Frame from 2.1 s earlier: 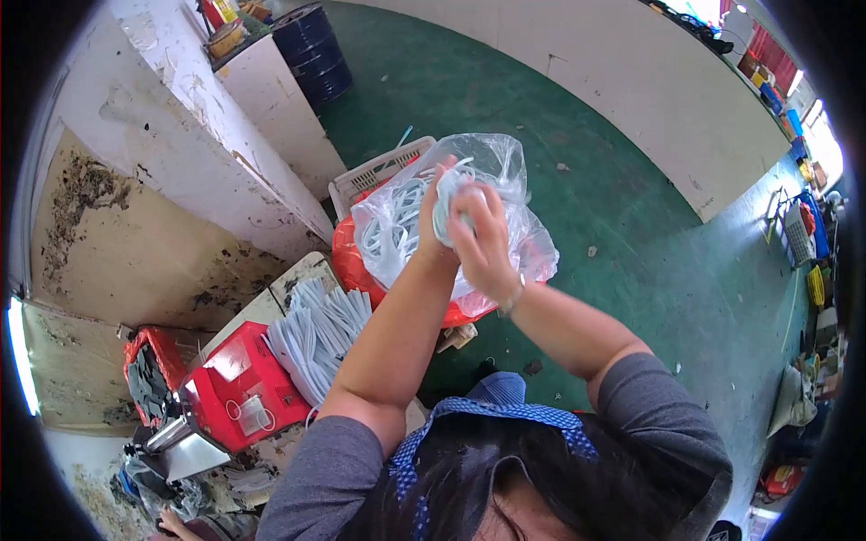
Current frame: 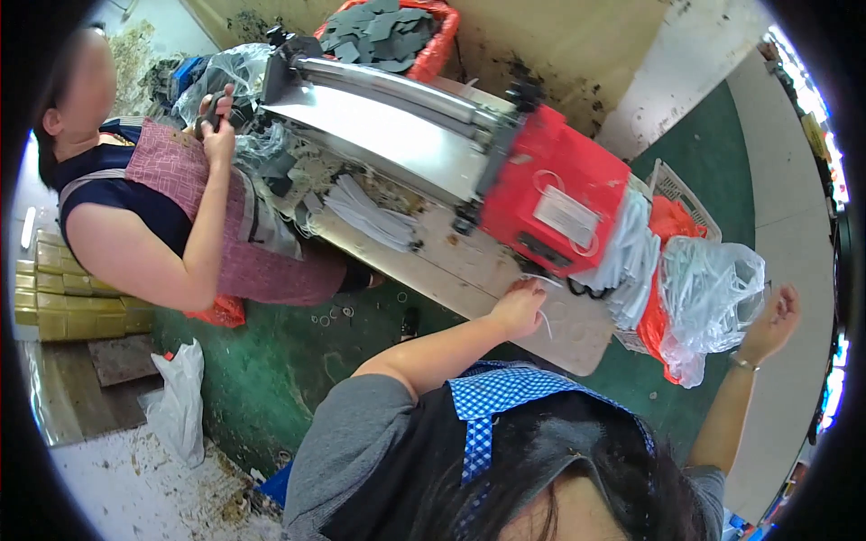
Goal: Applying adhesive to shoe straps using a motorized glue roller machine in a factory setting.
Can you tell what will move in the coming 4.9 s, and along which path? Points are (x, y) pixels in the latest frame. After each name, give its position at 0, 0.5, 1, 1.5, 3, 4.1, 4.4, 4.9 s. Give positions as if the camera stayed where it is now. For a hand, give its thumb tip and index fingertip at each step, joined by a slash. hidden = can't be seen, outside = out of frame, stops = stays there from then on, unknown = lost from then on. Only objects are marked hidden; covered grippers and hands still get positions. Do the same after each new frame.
single pale blue strap: (539, 295) (323, 268) hidden hidden hidden hidden hidden hidden
bunch of pale blue straps: (369, 216) (357, 204) (330, 228) (324, 213) (364, 238) (437, 251) (440, 247) (425, 246)
left hand: (534, 306)/(536, 302) (334, 269)/(334, 264) (331, 209)/(350, 203) (321, 190)/(330, 191) (365, 219)/(373, 212) (348, 181)/(360, 190) (346, 200)/(354, 204) (345, 199)/(351, 195)
right hand: (774, 288)/(782, 281) (375, 229)/(378, 200) (338, 220)/(347, 215) (378, 274)/(375, 266) (357, 239)/(373, 227) (426, 243)/(434, 240) (429, 237)/(436, 235) (415, 237)/(422, 235)

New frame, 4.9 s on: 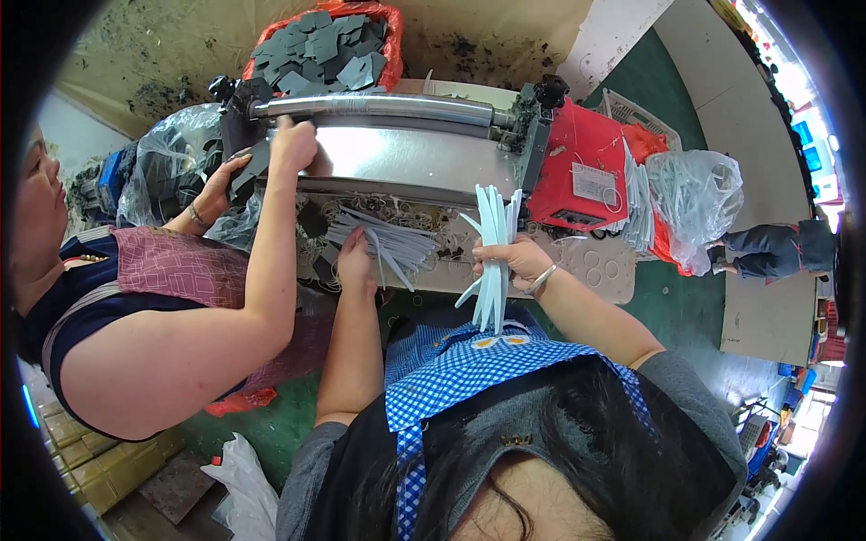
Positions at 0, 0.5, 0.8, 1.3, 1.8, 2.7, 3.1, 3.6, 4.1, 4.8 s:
bunch of pale blue straps: (494, 257) (473, 266) (461, 258) (429, 184) (433, 143) (412, 194) (428, 186) (439, 202) (427, 143) (415, 91)
left hand: (360, 238)/(362, 232) (486, 251)/(494, 237) (488, 243)/(492, 240) (444, 140)/(448, 147) (426, 120)/(456, 143) (413, 146)/(428, 165) (412, 133)/(434, 150) (442, 174)/(451, 169) (428, 111)/(442, 120) (400, 153)/(454, 172)
right hand: (480, 251)/(480, 247) (462, 280)/(445, 258) (473, 221)/(468, 178) (426, 89)/(437, 93) (404, 92)/(417, 102) (480, 172)/(455, 147) (412, 186)/(413, 182) (421, 212)/(425, 203) (402, 91)/(412, 100) (414, 112)/(420, 103)

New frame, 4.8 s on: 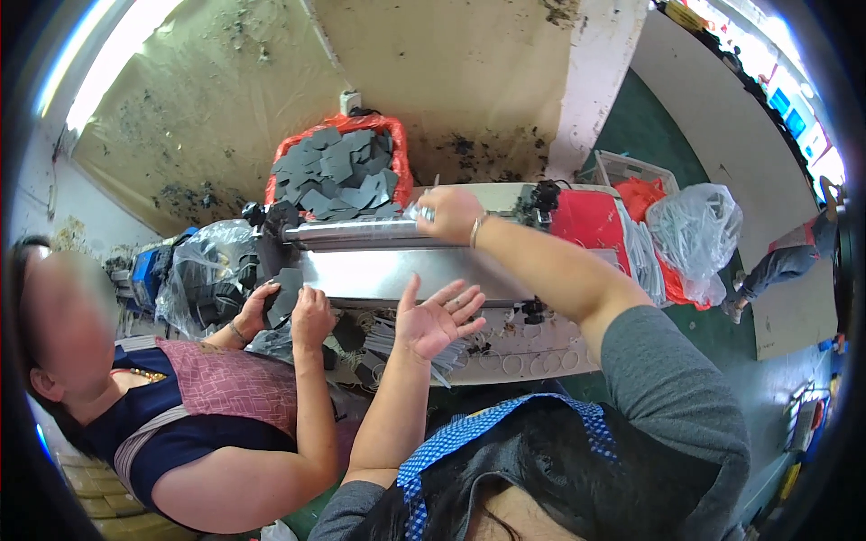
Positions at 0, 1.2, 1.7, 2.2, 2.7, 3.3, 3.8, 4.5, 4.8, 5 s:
bunch of pale blue straps: (421, 212) (732, 247) hidden hidden hidden hidden hidden hidden hidden hidden
small bunch of pale blue straps: (395, 344) (395, 344) (395, 344) (395, 344) (395, 344) (415, 347) (397, 359) (405, 376) (407, 369) (401, 375)
left hand: (419, 274)/(467, 283) (726, 223)/(730, 228) (691, 208)/(681, 192) (678, 223)/(670, 207) (690, 289)/(693, 277) (401, 325)/(377, 357) (383, 340)/(370, 342) (397, 354)/(391, 349) (404, 350)/(379, 352) (396, 359)/(369, 353)
right hand: (423, 233)/(427, 222) (735, 234)/(735, 234) (708, 208)/(705, 201) (705, 228)/(701, 207) (696, 213)/(692, 195) (711, 228)/(711, 228) (671, 290)/(672, 285) (465, 372)/(465, 363) (459, 373)/(461, 368) (465, 366)/(466, 360)

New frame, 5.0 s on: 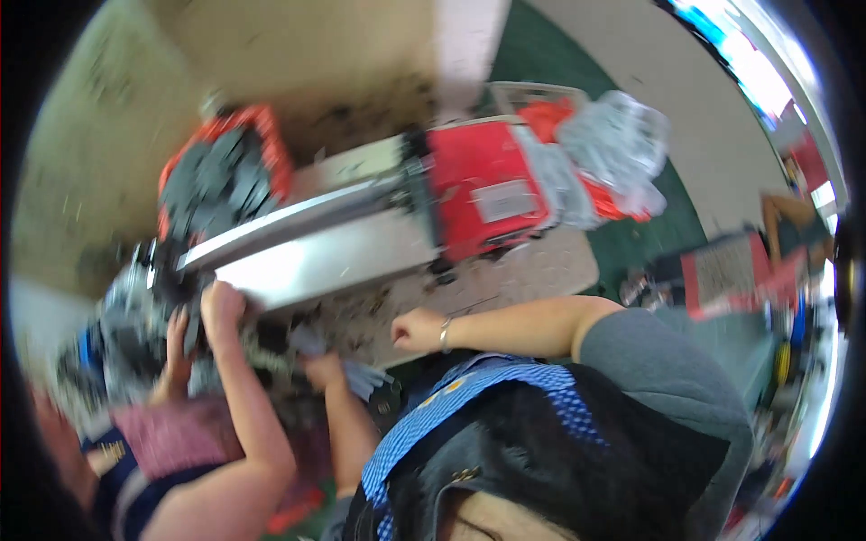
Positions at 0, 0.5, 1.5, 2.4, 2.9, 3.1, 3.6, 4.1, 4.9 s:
small bunch of pale blue straps: (341, 367) (496, 338) (323, 247) (326, 291) (338, 228) (353, 222) (363, 262) (655, 239) (706, 167)
left hand: (333, 351)/(305, 352) (480, 330)/(477, 311) (332, 215)/(349, 219) (345, 245)/(369, 242) (333, 207)/(362, 207) (340, 247)/(380, 246) (335, 251)/(395, 235) (613, 202)/(632, 219) (671, 159)/(677, 163)
right hand: (399, 344)/(399, 336) (423, 293)/(407, 265) (291, 202)/(307, 200) (347, 329)/(324, 297) (309, 197)/(324, 197) (310, 195)/(324, 196) (360, 289)/(352, 267) (612, 249)/(625, 231) (684, 156)/(686, 158)

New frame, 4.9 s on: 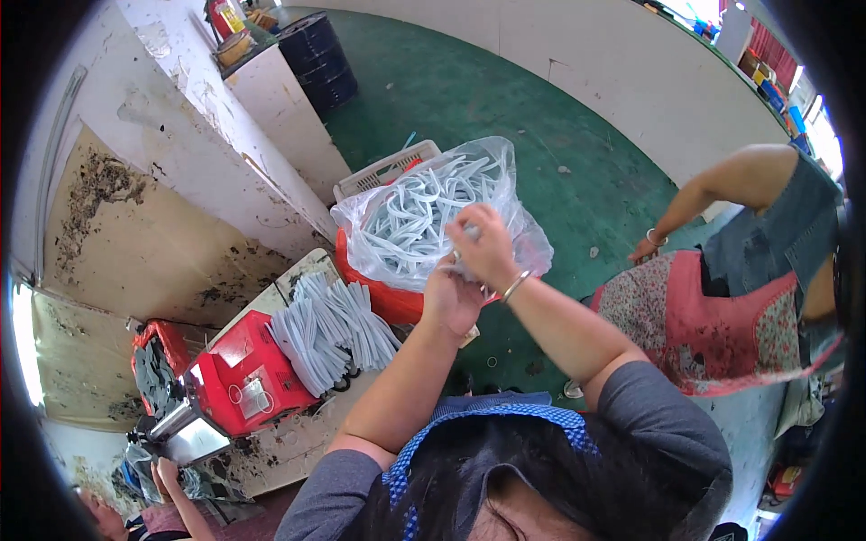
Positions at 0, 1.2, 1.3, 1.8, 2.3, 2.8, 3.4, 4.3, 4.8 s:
clear plastic bag of straps: (436, 216) (423, 224) (427, 222) (421, 216) (421, 216) (421, 216) (421, 216) (419, 235) (422, 239)
left hand: (439, 251)/(464, 242) (399, 237)/(389, 218) (403, 227)/(394, 210) (404, 183)/(398, 177) (408, 209)/(404, 204) (422, 203)/(416, 193) (410, 202)/(404, 197) (366, 244)/(365, 231) (380, 269)/(386, 254)
right hand: (447, 241)/(458, 238) (460, 192)/(468, 180) (444, 187)/(447, 177) (446, 199)/(448, 185) (442, 183)/(439, 183) (417, 194)/(418, 190) (415, 194)/(412, 191) (474, 213)/(461, 199) (487, 230)/(463, 210)

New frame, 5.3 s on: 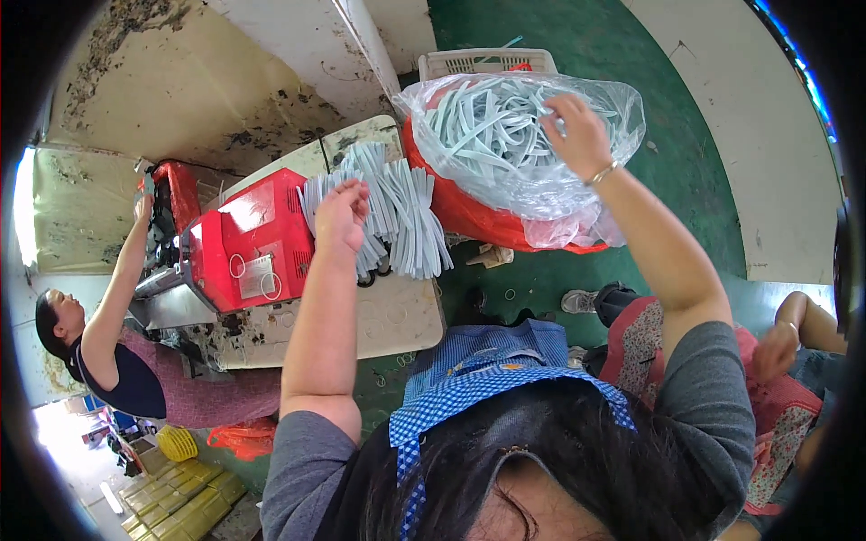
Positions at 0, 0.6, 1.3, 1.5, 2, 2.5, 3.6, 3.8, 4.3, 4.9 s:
thick banded bundle of pale blue straps: (414, 220) (410, 226) (399, 298) (395, 329) (326, 330) (306, 355) (285, 372) (286, 364) (246, 360) (183, 357)
slim bundle of pale blue straps: hidden hidden hidden hidden hidden hidden (268, 406) (277, 409) (223, 405) (211, 371)
left hand: (358, 181)/(356, 178) (377, 328)/(368, 312) (351, 344)/(348, 332) (347, 336)/(348, 321) (317, 338)/(328, 305) (327, 376)/(316, 343) (281, 417)/(282, 392) (281, 429)/(282, 407) (232, 407)/(228, 391) (228, 385)/(230, 369)
right hand: (544, 129)/(545, 112) (416, 212)/(420, 213) (423, 262)/(439, 240) (402, 288)/(412, 266) (335, 349)/(345, 302) (316, 383)/(313, 348) (288, 380)/(277, 353) (294, 368)/(279, 345) (250, 367)/(245, 341) (186, 356)/(192, 329)

